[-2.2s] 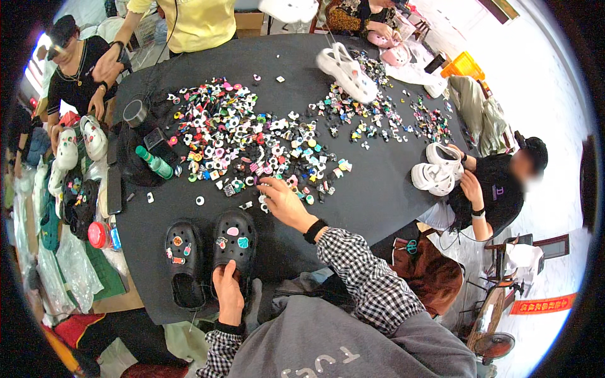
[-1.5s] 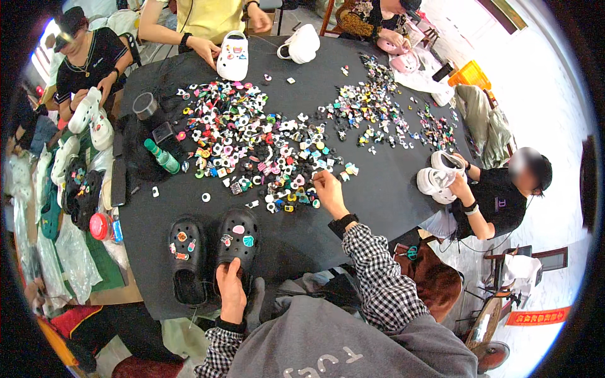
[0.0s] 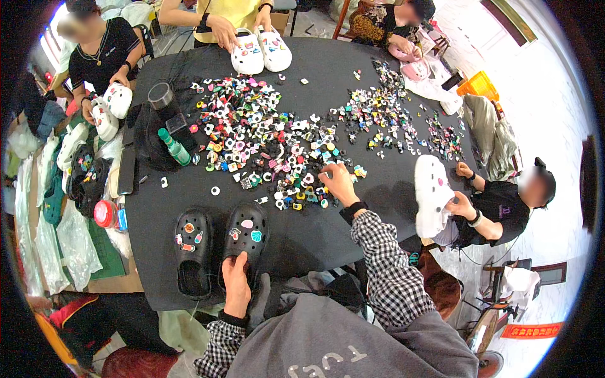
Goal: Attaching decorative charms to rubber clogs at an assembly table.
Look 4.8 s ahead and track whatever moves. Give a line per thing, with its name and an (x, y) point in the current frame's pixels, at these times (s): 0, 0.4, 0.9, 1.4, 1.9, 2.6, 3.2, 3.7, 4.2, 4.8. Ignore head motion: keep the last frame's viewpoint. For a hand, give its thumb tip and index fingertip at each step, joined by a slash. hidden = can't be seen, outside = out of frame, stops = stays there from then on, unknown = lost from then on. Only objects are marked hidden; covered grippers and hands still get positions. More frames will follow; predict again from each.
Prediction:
black clog with pink and teal charms: (244, 242) (245, 241) (245, 241) (245, 242) (246, 242) (242, 240) (242, 239) (256, 259) stops
small yellow charm: hidden hidden hidden hidden (310, 178) (252, 240) (246, 243) (264, 257) (265, 258) hidden
left hand: (243, 253)/(242, 250) (245, 252)/(241, 251) (243, 252)/(242, 248) (244, 253)/(242, 250) (246, 251)/(246, 246) (248, 252)/(250, 249) (250, 251)/(253, 247) (265, 265)/(259, 268) (265, 266)/(259, 271) (259, 265)/(256, 268)
right hand: (322, 176)/(325, 171) (320, 170)/(320, 165) (328, 174)/(324, 166) (316, 166)/(317, 165) (314, 177)/(310, 175) (254, 241)/(253, 235) (250, 241)/(247, 236) (270, 257)/(268, 249) (271, 257)/(256, 235) (267, 260)/(257, 241)

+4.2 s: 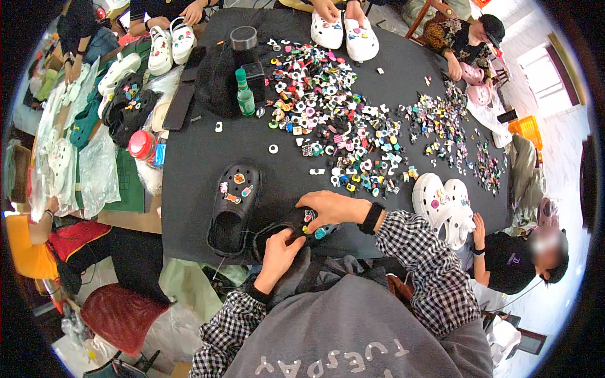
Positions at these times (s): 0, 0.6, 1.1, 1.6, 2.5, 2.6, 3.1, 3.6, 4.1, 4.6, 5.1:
black clog with pink and teal charms: (296, 230) (292, 228) (290, 223) (291, 224) (284, 198) (284, 198) (283, 196) (242, 255) (148, 162) (154, 98) (154, 98)
black clog with orange charms: (233, 208) (233, 208) (233, 208) (233, 208) (233, 208) (233, 208) (239, 208) (204, 250) (124, 179) (123, 99) (123, 99)
small yellow charm: (305, 230) hidden hidden (304, 229) (285, 193) (285, 193) (284, 192) hidden hidden hidden hidden
left hand: (302, 238)/(293, 242) (296, 236)/(291, 238) (294, 234)/(292, 233) (304, 232)/(294, 238) (190, 244)/(190, 234) (197, 243)/(194, 231) (215, 245)/(215, 230) (200, 270)/(204, 255) (213, 271)/(216, 264) (204, 281)/(206, 272) (206, 233)/(210, 226)
right hand: (310, 231)/(300, 205) (305, 233)/(300, 211) (304, 230)/(295, 207) (311, 230)/(305, 204) (265, 245)/(256, 222) (255, 252)/(251, 220) (253, 264)/(244, 245) (205, 269)/(201, 247) (98, 182)/(100, 168) (94, 167)/(84, 150) (346, 218)/(345, 191)

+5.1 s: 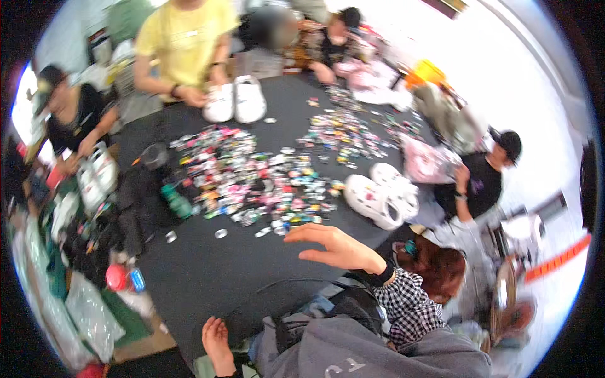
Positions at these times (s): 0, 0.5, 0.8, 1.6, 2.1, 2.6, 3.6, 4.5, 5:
pair of white clogs with charms: (381, 196) (381, 196) (388, 196) (367, 203) (260, 271) (151, 339) (75, 318) stops
left hand: (211, 324)/(210, 317) (264, 295)/(264, 289) (260, 301)/(260, 294) (265, 307)/(263, 301) (260, 318)/(262, 310) (241, 363)/(237, 357) (252, 358)/(253, 353) outside (241, 365)/(230, 367)
right hand: (302, 257)/(290, 239) (406, 213)/(411, 205) (384, 208)/(399, 194) (380, 208)/(387, 208) (284, 251)/(277, 238) (138, 327)/(140, 320) (275, 308)/(263, 304) (296, 296)/(282, 286) (313, 305)/(298, 294)

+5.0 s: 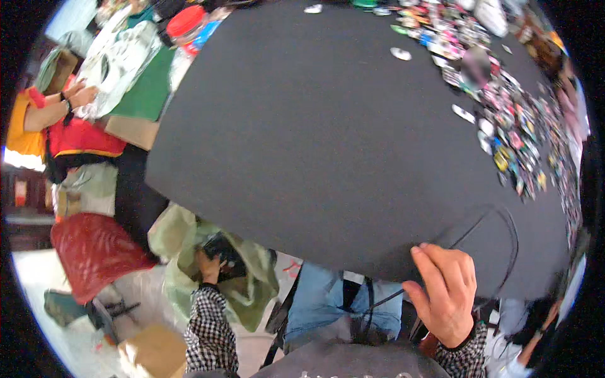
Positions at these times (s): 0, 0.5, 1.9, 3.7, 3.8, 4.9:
clear plastic zipper bag: hidden hidden (266, 287) (341, 171) (347, 168) (386, 179)
pair of black clogs with red and white charms: hidden hidden hidden (332, 165) (339, 161) (367, 152)
left hand: (224, 255)/(212, 245) (223, 241)/(228, 231) (272, 307)/(255, 288) (213, 261)/(199, 215) (209, 257)/(194, 212) (280, 279)/(288, 242)
right hand: (408, 291)/(416, 254) (367, 315)/(374, 310) (272, 279)/(261, 265) (447, 233)/(462, 172) (440, 262)/(458, 196) (379, 254)/(383, 249)

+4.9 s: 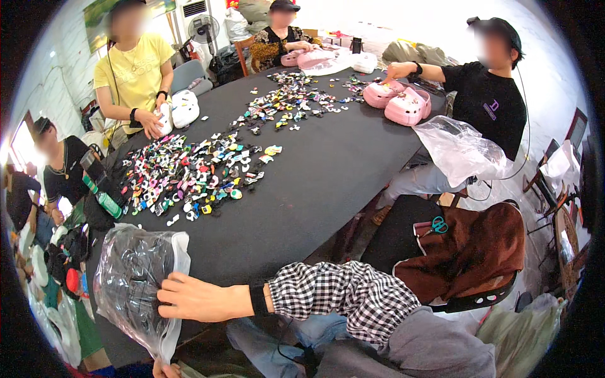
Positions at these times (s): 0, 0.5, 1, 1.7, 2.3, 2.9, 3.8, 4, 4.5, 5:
clear plastic zipper bag: (140, 288) (144, 285) (140, 295) (142, 287) (144, 289) (154, 294) (154, 294) (154, 294) (142, 294) (150, 287)
pair of black clogs with red and white charms: (137, 285) (143, 280) (137, 288) (143, 284) (143, 288) (149, 288) (149, 288) (149, 288) (142, 289) (150, 284)
left hand: (165, 356)/(163, 342) (184, 350)/(165, 341) (185, 357)/(177, 352) (188, 360)/(181, 357) (180, 362)/(175, 359) (262, 356)/(259, 347) (313, 329)/(307, 326) (331, 336)/(323, 333) (195, 364)/(192, 360) (184, 349)/(171, 345)
right hand: (176, 314)/(171, 311) (192, 295)/(184, 291) (187, 304)/(182, 301) (205, 236)/(198, 231) (202, 281)/(195, 271) outside outside outside (220, 337)/(198, 335) (224, 321)/(207, 318)

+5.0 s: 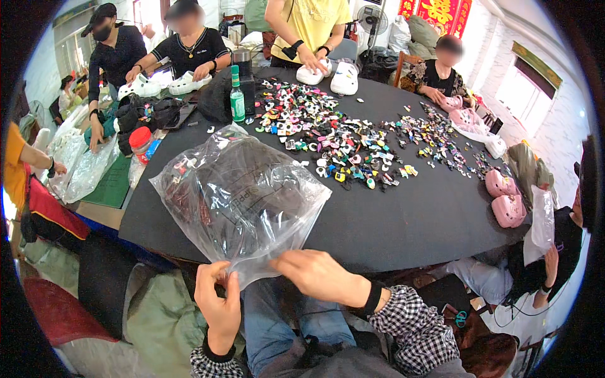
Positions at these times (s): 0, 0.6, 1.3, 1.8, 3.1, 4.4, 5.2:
clear plastic zipper bag: (238, 200) (248, 208) (266, 221) (324, 256) (258, 217) (253, 211) (262, 213)
pair of black clogs with red and white charms: (236, 197) (238, 211) (257, 221) (316, 258) (257, 218) (275, 212) (254, 216)
left hand: (234, 276)/(225, 265) (323, 284)/(321, 272) (172, 262)/(166, 246) (217, 218)/(229, 218) (165, 220)/(162, 205) (318, 257)/(316, 222) (207, 246)/(192, 216)
right hand: (293, 276)/(281, 264) (272, 219)/(273, 168) (316, 234)/(285, 218) (380, 295)/(368, 304) (343, 244)/(329, 213) (353, 175)/(351, 170) (314, 218)/(319, 193)

